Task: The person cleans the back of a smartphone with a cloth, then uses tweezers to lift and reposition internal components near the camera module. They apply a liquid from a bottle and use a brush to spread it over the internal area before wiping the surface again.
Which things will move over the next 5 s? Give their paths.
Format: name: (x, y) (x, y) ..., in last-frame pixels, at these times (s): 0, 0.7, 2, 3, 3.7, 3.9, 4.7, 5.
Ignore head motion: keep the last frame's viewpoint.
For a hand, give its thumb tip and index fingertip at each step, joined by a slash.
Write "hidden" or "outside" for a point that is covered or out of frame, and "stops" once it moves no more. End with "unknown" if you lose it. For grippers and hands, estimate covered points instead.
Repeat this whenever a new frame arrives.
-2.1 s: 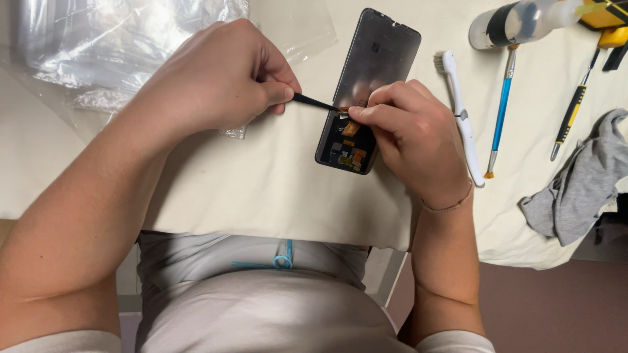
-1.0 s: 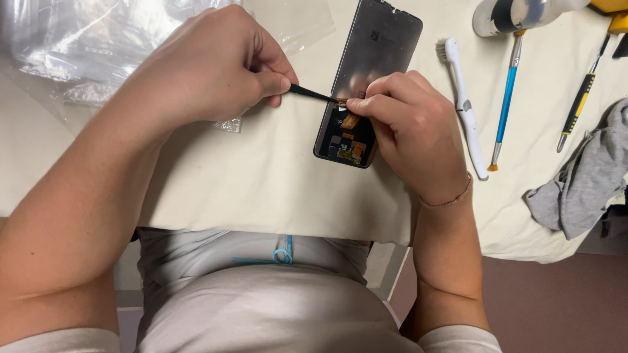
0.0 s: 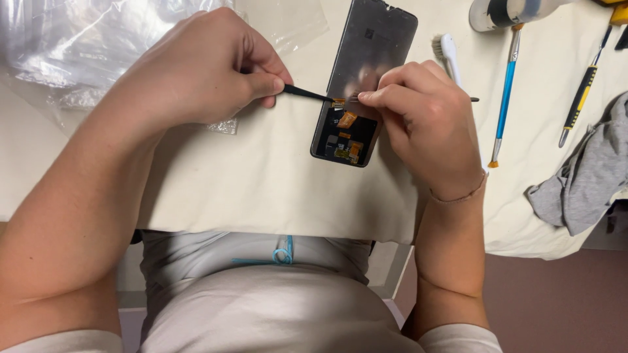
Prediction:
smartphone screen panel: (364, 80) (364, 80) (365, 83) (363, 93) stops
long black tweezers: (287, 88) (272, 87) (283, 91) (281, 86) (284, 103) (283, 103) (277, 35) (276, 70)
short black tweezers: (412, 99) (394, 98) hidden (403, 146) (410, 171) (410, 174) (399, 165) (402, 158)
left hand: (266, 84)/(271, 108) (256, 83)/(254, 107) (269, 89)/(283, 90) (265, 81)/(280, 87) (273, 102)/(291, 104) (279, 110)/(299, 107) (258, 41)/(260, 34) (259, 74)/(284, 63)
right hand: (372, 93)/(367, 101) (369, 92)/(362, 101) (355, 86)/(357, 100) (367, 132)/(355, 130) (392, 154)/(381, 150) (388, 157)/(375, 153) (380, 150)/(370, 148) (378, 143)/(369, 137)

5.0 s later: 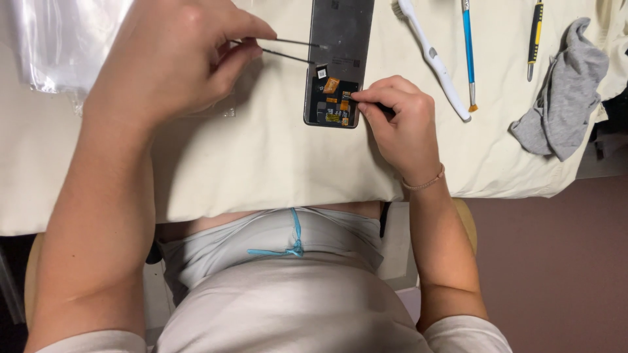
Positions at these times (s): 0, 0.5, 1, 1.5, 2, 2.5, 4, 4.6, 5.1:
long black tweezers: (259, 44) (278, 37) (308, 71) (306, 84) (309, 85) (308, 85) (307, 85) (304, 79) (298, 72)
short black tweezers: (387, 110) (386, 109) (385, 108) (385, 106) (385, 106) (385, 107) (383, 106) (388, 113) (387, 123)
left hand: (245, 50)/(265, 37) (262, 42)/(280, 39) (302, 78)/(316, 67) (294, 82)/(308, 80) (288, 81)/(309, 80) (289, 82)/(309, 79) (288, 81)/(309, 80) (290, 78)/(302, 78) (289, 72)/(285, 79)
right hand: (362, 102)/(353, 97) (363, 104)/(352, 98) (364, 103)/(351, 98) (363, 103)/(351, 98) (362, 103)/(352, 97) (363, 103)/(352, 97) (362, 102)/(351, 99) (365, 108)/(357, 101) (363, 115)/(354, 114)

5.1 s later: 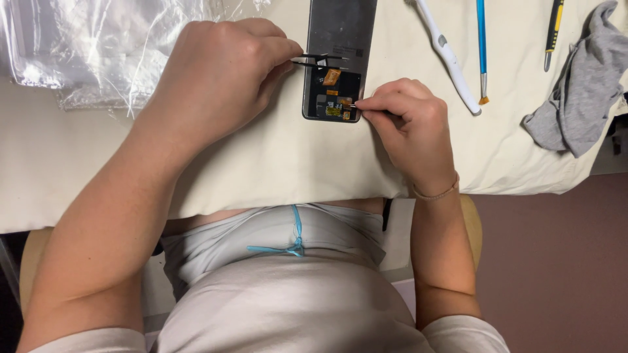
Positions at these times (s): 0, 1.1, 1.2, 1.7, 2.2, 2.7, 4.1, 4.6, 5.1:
long black tweezers: (297, 60) (278, 50) (292, 78) (285, 90) (289, 99) (303, 101) outside stops
short black tweezers: (392, 116) (406, 117) (405, 116) (396, 114) (397, 114) (397, 117) (509, 33) stops
left hand: (288, 60)/(284, 68) (286, 58)/(295, 46) (288, 88)/(299, 84) (274, 96)/(281, 103) (283, 105)/(289, 109) (285, 102)/(296, 108) (328, 35)/outside (355, 91)/outside (337, 95)/outside
right hand: (367, 107)/(358, 106) (377, 110)/(368, 112) (375, 109)/(367, 115) (374, 109)/(361, 115) (371, 109)/(361, 115) (367, 111)/(363, 114) outside outside outside

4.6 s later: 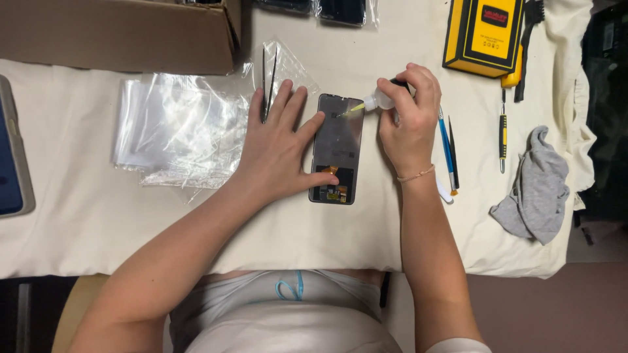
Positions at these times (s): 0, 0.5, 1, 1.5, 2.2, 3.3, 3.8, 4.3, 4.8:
needle-tip squeeze bottle: (389, 96) (378, 98) (383, 95) (400, 94) (387, 112) (428, 67) stops
blue double-ended brush: (446, 147) (446, 147) (446, 147) (446, 147) (446, 147) (445, 144) (480, 166) (471, 162) (425, 137)
white toothbrush: (442, 186) (442, 186) (442, 186) (442, 186) (442, 186) (442, 186) (442, 186) (443, 142) (460, 142)
left hand: (345, 184)/(320, 118) (333, 184)/(314, 109) (332, 186)/(316, 109) (331, 187)/(315, 108) (332, 187)/(315, 107) (322, 180)/(330, 174) (320, 179)/(325, 166) (324, 188)/(331, 177) (312, 175)/(329, 174)
right hand: (391, 95)/(380, 83) (389, 92)/(372, 84) (392, 88)/(376, 81) (406, 87)/(392, 79) (395, 105)/(375, 99) (442, 151)/(449, 147) (472, 166)/(475, 166) (451, 157)/(455, 165) (412, 122)/(401, 114)

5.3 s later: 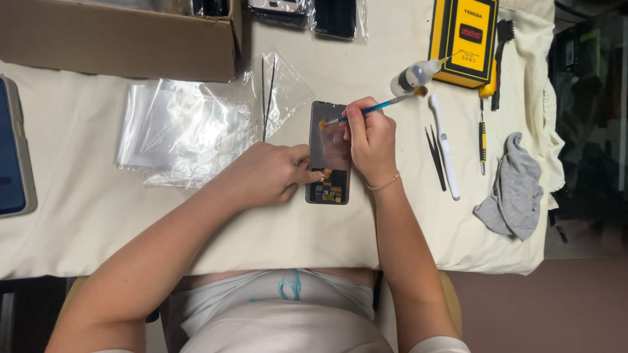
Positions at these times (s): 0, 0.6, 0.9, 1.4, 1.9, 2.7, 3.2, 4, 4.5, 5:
blue double-ended brush: (373, 108) (365, 113) (366, 110) (368, 109) (375, 122) (370, 116) (392, 120) (392, 115) (394, 121) (398, 133)
left hand: (296, 177)/(321, 180) (288, 183)/(315, 184) (288, 184)/(316, 185) (287, 184)/(316, 183) (308, 198)/(321, 182) stops
right hand: (354, 102)/(344, 116) (347, 103)/(336, 113) (346, 100)/(335, 111) (349, 103)/(338, 115) (359, 114)/(346, 124) (351, 110)/(341, 122) (373, 114)/(361, 127) (372, 107)/(366, 114) (368, 119)/(365, 124) (371, 130)/(363, 133)

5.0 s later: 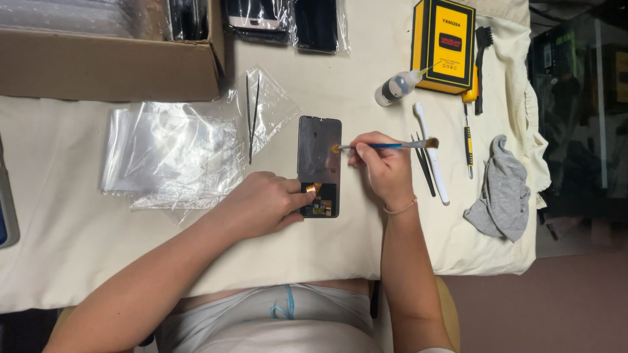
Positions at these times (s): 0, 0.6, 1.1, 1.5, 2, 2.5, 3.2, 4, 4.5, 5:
blue double-ended brush: (385, 146) (368, 146) (361, 149) (350, 155) (355, 132) (357, 128) (361, 139) (384, 142) (391, 187) (389, 226)
left hand: (298, 218)/(309, 199) (299, 218)/(309, 199) (300, 218)/(311, 200) (302, 219)/(310, 203) (300, 219)/(314, 202) (299, 220)/(314, 201) (300, 220)/(312, 202) (298, 220)/(312, 203) (299, 223)/(311, 152) (296, 217)/(299, 157)
right hand: (359, 145)/(350, 148) (345, 152)/(336, 157) (339, 154)/(331, 161) (325, 158)/(316, 162) (334, 127)/(327, 129) (338, 122)/(330, 124) (341, 128)/(330, 131) (365, 133)/(354, 136) (367, 178)/(357, 184) (365, 215)/(354, 221)

